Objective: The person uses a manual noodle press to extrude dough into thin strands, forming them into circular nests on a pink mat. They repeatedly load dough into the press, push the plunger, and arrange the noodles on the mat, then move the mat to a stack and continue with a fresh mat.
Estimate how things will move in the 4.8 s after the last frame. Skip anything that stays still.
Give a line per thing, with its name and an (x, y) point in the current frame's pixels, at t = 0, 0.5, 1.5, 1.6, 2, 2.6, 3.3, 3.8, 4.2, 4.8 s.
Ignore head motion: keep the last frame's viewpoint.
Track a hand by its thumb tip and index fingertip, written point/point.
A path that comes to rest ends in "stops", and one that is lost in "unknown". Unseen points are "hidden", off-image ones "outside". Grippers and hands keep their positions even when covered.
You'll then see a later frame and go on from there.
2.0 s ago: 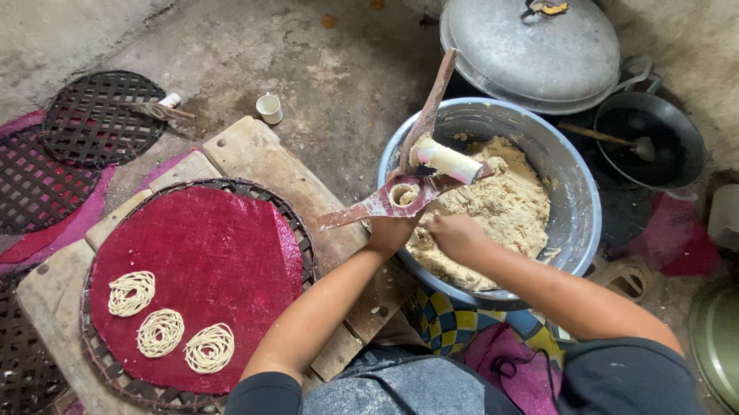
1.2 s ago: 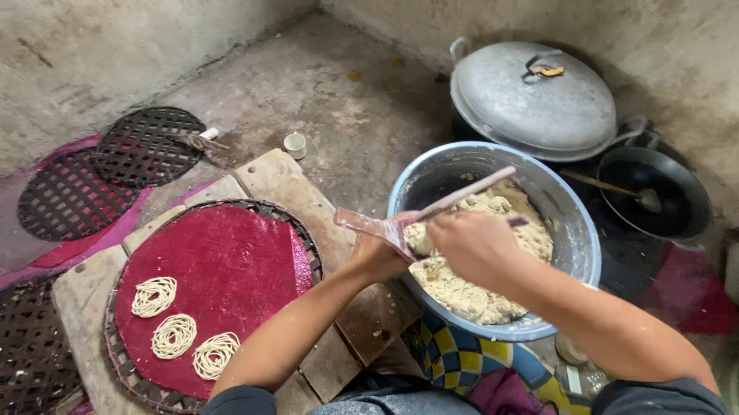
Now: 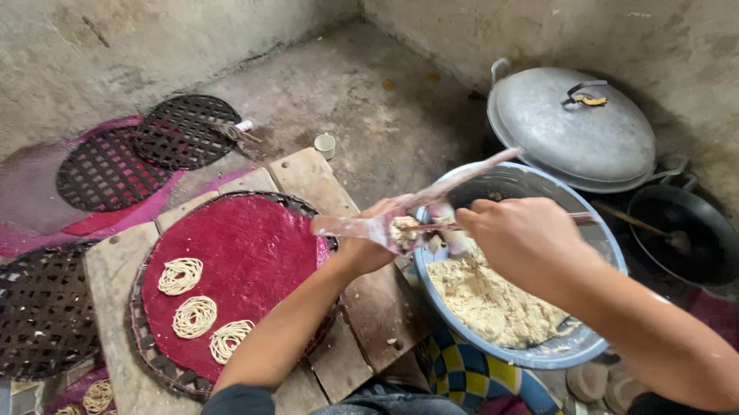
wooden noodle press: (410, 224) (438, 195) (317, 320) (297, 360) (277, 350) (336, 241) (203, 334) (194, 326) (182, 325) (205, 297)
round woven tray with pink mat: (234, 292) (234, 292) (234, 292) (234, 292) (234, 292) (249, 278) (222, 292) stops
thin wooden stick: (497, 224) (497, 231) hidden hidden hidden hidden (463, 300) stops
left hand: (417, 235)/(415, 201) (448, 216)/(442, 189) (322, 357)/(321, 318) (310, 377)/(304, 340) (269, 376)/(263, 356) (175, 380)/(137, 374) (25, 361)/(75, 305) (56, 350)/(82, 329) (44, 349)/(76, 327) (144, 311)/(198, 302)
right hand: (483, 235)/(462, 217) (499, 245)/(493, 231) (357, 316)/(326, 258) (326, 387)/(289, 350) (330, 352)/(303, 318) (367, 315)/(348, 282) (259, 306)/(281, 340) (226, 308)/(281, 327) (212, 313)/(271, 325) (229, 293)/(266, 295)

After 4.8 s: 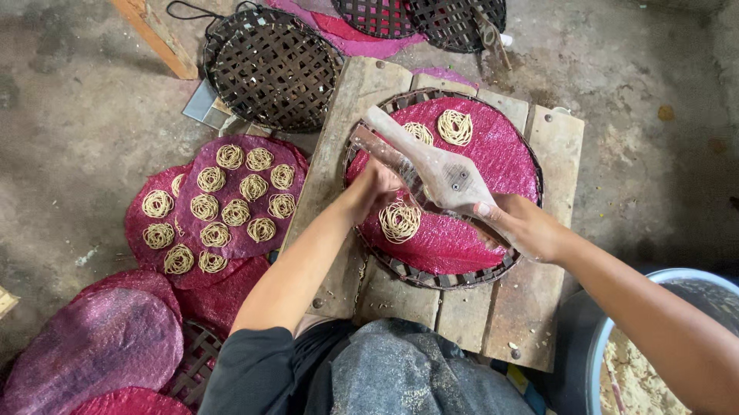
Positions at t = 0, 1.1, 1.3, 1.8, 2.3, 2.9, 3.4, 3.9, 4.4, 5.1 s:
wooden noodle press: (445, 184) (517, 192) (524, 192) (485, 192) (460, 158) (478, 153) (480, 139) (497, 181) (471, 221) (492, 201)
left hand: (379, 147)/(408, 174) (375, 212)/(389, 194) (382, 206)/(393, 193) (397, 136)/(427, 125) (374, 87)/(396, 97) (391, 88)/(413, 97) (427, 112)/(447, 132) (429, 146)/(450, 138) (381, 144)/(406, 169) (404, 131)/(426, 152)
right hand: (478, 205)/(482, 227) (560, 245)/(535, 229) (565, 245)/(531, 221) (523, 219)/(491, 240) (485, 177)/(498, 218) (505, 167)/(524, 206) (507, 157)/(504, 176) (526, 205)/(515, 237) (501, 241)/(509, 268) (520, 218)/(535, 244)

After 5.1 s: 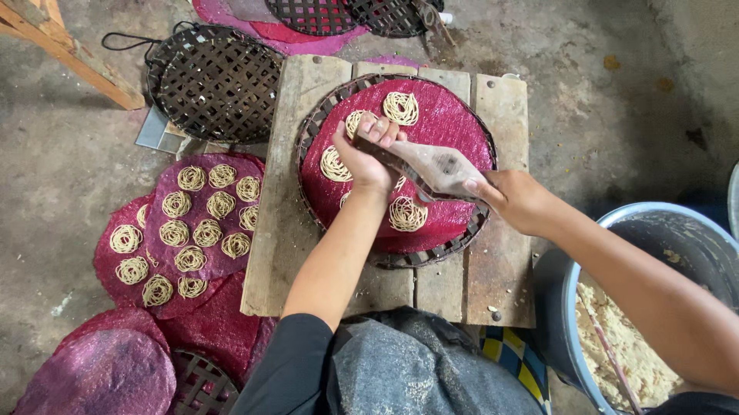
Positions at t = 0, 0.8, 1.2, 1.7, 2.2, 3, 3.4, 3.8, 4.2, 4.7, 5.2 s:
wooden noodle press: (439, 171) (475, 163) (521, 196) (552, 184) (559, 181) (427, 336) (461, 348) (483, 253) (530, 239) (591, 228) (634, 259)
round woven tray with pink mat: (396, 171) (396, 171) (397, 170) (410, 173) (425, 183) stops
left hand: (343, 119)/(366, 134) (390, 207)/(396, 178) (347, 236)/(329, 209) (332, 210)/(304, 169) (345, 206)/(355, 186) (434, 350)/(435, 320) (457, 310)/(444, 302) (436, 266)/(457, 274) (486, 265)/(488, 271) (568, 265)/(576, 256) (609, 290)/(632, 224)
right hand: (468, 183)/(489, 206) (506, 182)/(490, 197) (569, 253)/(527, 256) (570, 228)/(528, 219) (574, 220)/(531, 216) (504, 340)/(501, 298) (559, 395)/(551, 368) (600, 247)/(600, 232) (598, 270)/(619, 233) (673, 268)/(660, 256) (682, 289)/(698, 258)

